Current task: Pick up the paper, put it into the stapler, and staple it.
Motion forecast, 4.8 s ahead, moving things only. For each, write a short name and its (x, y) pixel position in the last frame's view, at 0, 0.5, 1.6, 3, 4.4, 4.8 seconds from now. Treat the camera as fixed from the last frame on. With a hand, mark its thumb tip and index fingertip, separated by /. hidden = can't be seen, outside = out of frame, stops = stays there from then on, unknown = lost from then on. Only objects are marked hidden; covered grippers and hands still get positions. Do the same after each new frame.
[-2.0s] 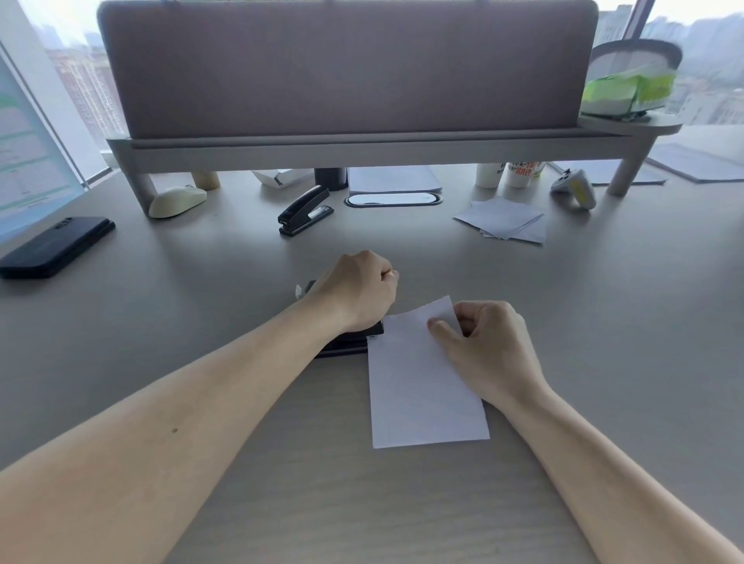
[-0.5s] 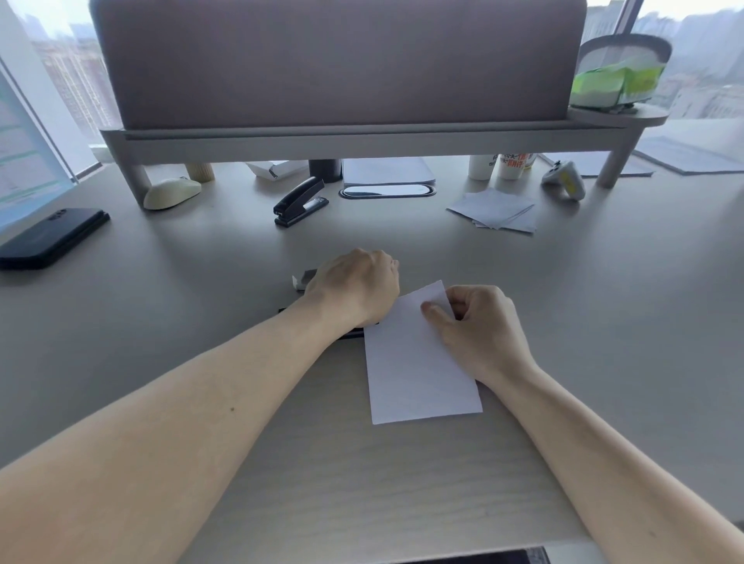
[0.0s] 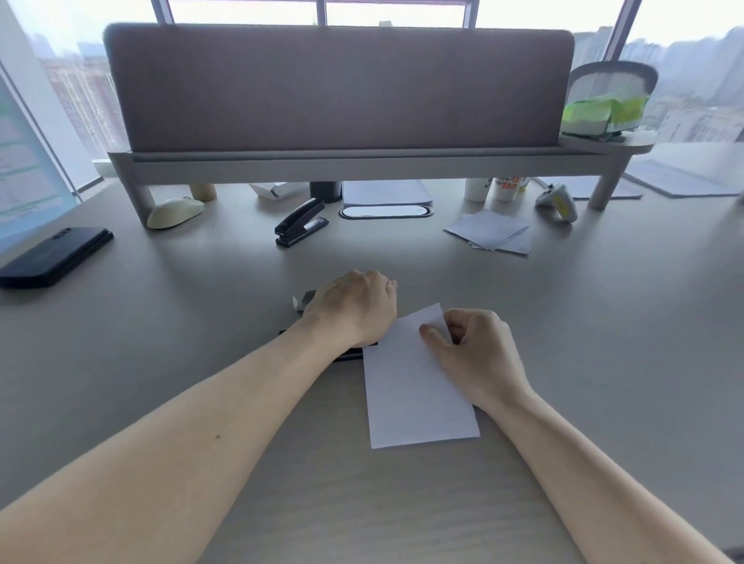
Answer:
white paper sheet: (414, 381) (416, 382) (450, 368) (337, 367) (343, 368) (342, 361)
black stapler: (346, 351) (339, 340) (334, 335) hidden hidden hidden
left hand: (388, 273)/(373, 311) (367, 239)/(376, 272) (363, 320)/(365, 308) (334, 306)/(337, 313) (336, 305)/(339, 313) (325, 300)/(339, 307)
right hand: (434, 329)/(438, 352) (436, 331)/(454, 355) (460, 318)/(465, 341) (380, 324)/(377, 323) (378, 320)/(379, 320) (378, 315)/(380, 316)

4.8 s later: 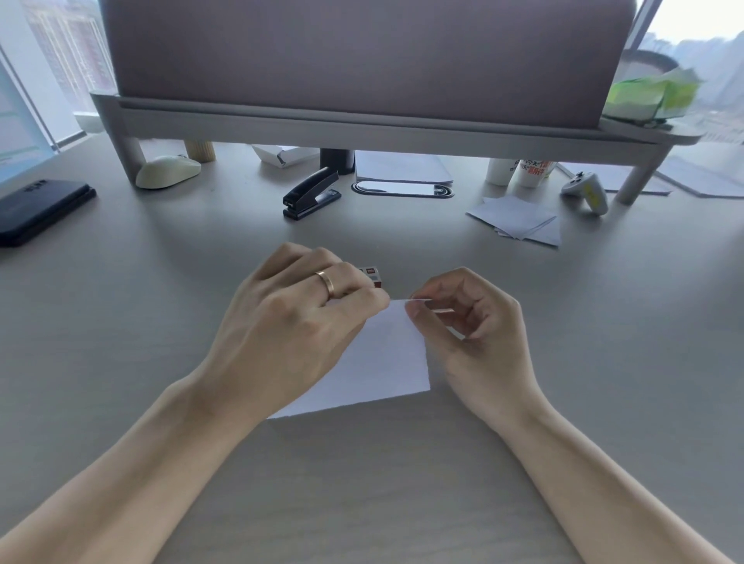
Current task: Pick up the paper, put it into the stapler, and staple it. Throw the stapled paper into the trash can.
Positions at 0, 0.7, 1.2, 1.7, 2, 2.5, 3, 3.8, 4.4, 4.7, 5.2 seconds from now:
white paper sheet: (370, 357) (423, 251) outside outside outside outside outside outside outside outside outside
left hand: (354, 285)/(370, 294) (376, 207)/(391, 217) outside outside outside outside outside outside outside outside outside
right hand: (410, 306)/(417, 307) (464, 275)/(484, 238) outside unknown

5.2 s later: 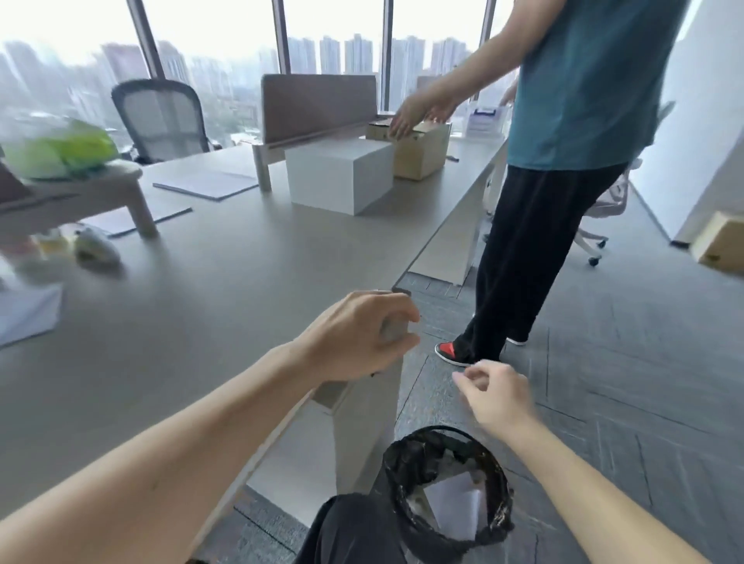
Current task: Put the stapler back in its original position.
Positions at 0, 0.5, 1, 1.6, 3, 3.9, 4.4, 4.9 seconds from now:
left hand: (417, 335)/(417, 323) outside unknown
right hand: (452, 372)/(458, 381) (19, 337)/(48, 360) outside outside outside outside outside outside

